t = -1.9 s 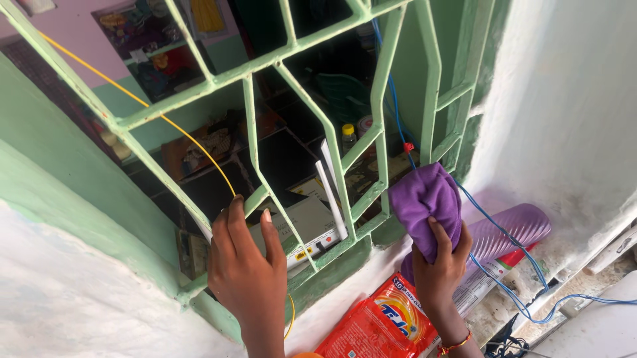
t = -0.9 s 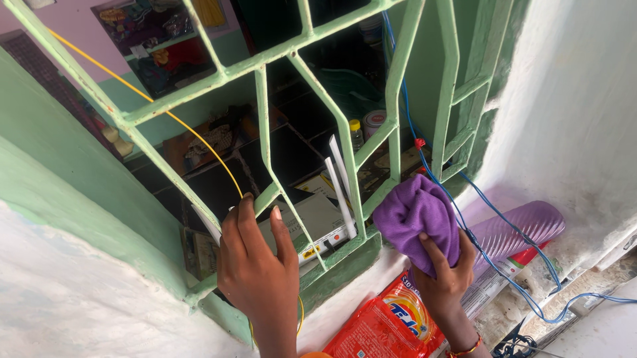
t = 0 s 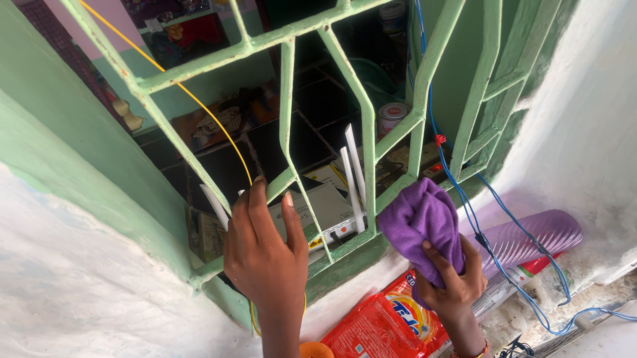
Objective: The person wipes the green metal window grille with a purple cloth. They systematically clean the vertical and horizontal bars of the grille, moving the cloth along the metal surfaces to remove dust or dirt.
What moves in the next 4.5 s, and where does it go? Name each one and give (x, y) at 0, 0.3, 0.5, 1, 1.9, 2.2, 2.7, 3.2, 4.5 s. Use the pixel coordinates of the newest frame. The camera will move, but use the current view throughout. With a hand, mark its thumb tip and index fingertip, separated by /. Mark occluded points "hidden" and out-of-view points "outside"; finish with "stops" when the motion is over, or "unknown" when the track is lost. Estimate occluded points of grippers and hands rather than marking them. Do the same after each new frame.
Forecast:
purple cloth: (422, 227) (404, 240) (357, 313) (500, 185) (459, 140) (481, 89) outside outside outside
left hand: (282, 194)/(259, 182) (279, 195)/(257, 185) (281, 198)/(259, 189) (280, 197)/(260, 189) (273, 202)/(252, 191) (273, 203)/(259, 190) (273, 202)/(255, 189) (278, 204)/(263, 190) (286, 212)/(267, 194)
right hand: (421, 258)/(429, 241) (409, 268)/(413, 255) (381, 323)/(385, 303) (492, 225)/(513, 200) (443, 196)/(454, 152) (494, 144)/(485, 94) (577, 58)/(575, 6) (476, 37)/(446, 13) (399, 64)/(385, 42)

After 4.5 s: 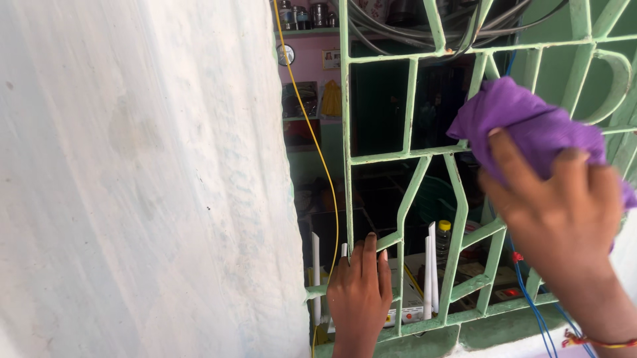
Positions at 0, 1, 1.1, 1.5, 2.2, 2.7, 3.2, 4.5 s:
purple cloth: (523, 127) (573, 104) (577, 97) (601, 75) (561, 115) (566, 127) (495, 76) (455, 115)
right hand: (501, 179)/(494, 166) (604, 150)/(567, 131) (612, 128)/(573, 111) (632, 98)/(615, 82) (598, 150)/(567, 140) (609, 189)/(579, 171) (526, 130)/(504, 114) (465, 142)/(454, 140)

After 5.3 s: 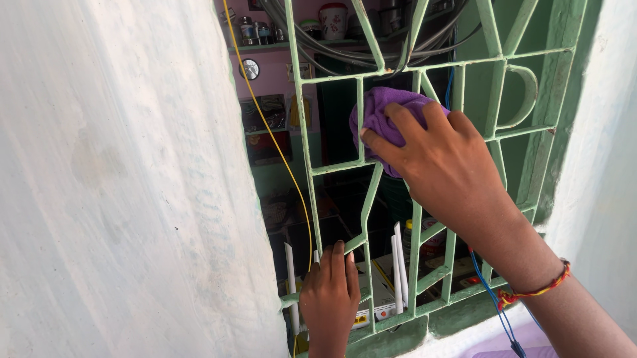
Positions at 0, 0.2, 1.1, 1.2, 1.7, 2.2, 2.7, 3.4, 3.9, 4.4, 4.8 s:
purple cloth: (390, 121) (396, 119) (395, 124) (395, 121) (405, 134) (466, 106) (461, 235) (476, 176) (452, 186) (439, 192) (439, 186)
left hand: (349, 256)/(338, 246) (348, 255)/(338, 245) (346, 255)/(335, 245) (345, 255)/(335, 246) (343, 252)/(332, 242) (344, 254)/(334, 244) (344, 252)/(333, 243) (342, 250)/(330, 241) stops
right hand: (407, 150)/(369, 127) (411, 160)/(376, 138) (425, 159)/(390, 138) (418, 155)/(382, 133) (434, 136)/(398, 127) (492, 114)/(472, 87) (480, 262)/(464, 230) (478, 216)/(477, 183) (453, 210)/(465, 186) (436, 216)/(452, 179) (435, 203)/(446, 170)

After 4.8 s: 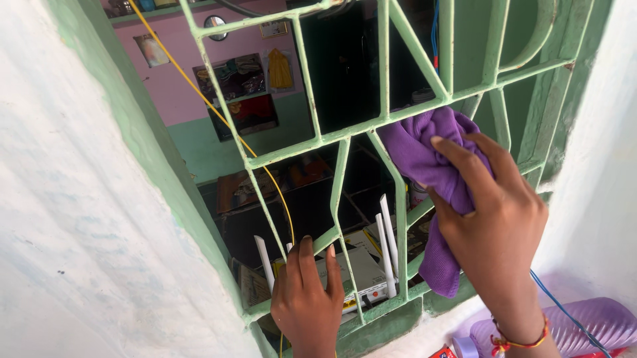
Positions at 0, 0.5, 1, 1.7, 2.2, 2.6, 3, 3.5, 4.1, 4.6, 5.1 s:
purple cloth: (433, 164) (436, 186) (431, 191) (431, 206) (442, 216) (441, 250) (439, 245) (436, 245) (432, 244) (434, 249) (433, 265)
right hand: (429, 186)/(440, 142) (427, 219)/(444, 177) (427, 223)/(436, 184) (437, 249)/(432, 202) (441, 267)/(436, 219) (438, 289)/(440, 256) (433, 291)/(425, 254) (460, 275)/(422, 253) (445, 273)/(426, 243) (431, 275)/(438, 245) (428, 293)/(436, 257)

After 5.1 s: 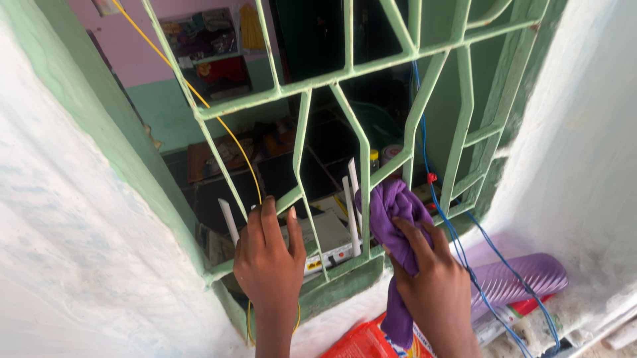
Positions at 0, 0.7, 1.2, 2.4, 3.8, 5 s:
purple cloth: (396, 227) (391, 217) (398, 219) (510, 185) (419, 240) (449, 161)
right hand: (390, 253)/(399, 219) (381, 245)/(394, 210) (398, 247)/(406, 209) (453, 218)/(475, 187) (409, 224)/(404, 210) (459, 195)/(450, 152)

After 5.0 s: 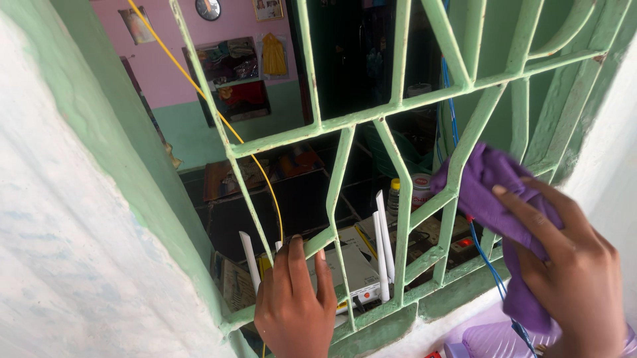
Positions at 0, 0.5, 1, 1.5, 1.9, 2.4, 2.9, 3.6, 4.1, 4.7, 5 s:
purple cloth: (500, 201) (507, 168) (466, 260) (476, 237) (500, 205) (427, 175) (413, 175) (424, 202) (434, 204) stops
right hand: (511, 238)/(502, 192) (515, 211)/(526, 176) (468, 257)/(462, 229) (471, 243)/(456, 202) (472, 234)/(526, 216) (424, 201)/(423, 158) (416, 203)/(414, 160) (435, 222)/(433, 182) (453, 224)/(430, 188) (467, 257)/(428, 205) (471, 260)/(432, 208)

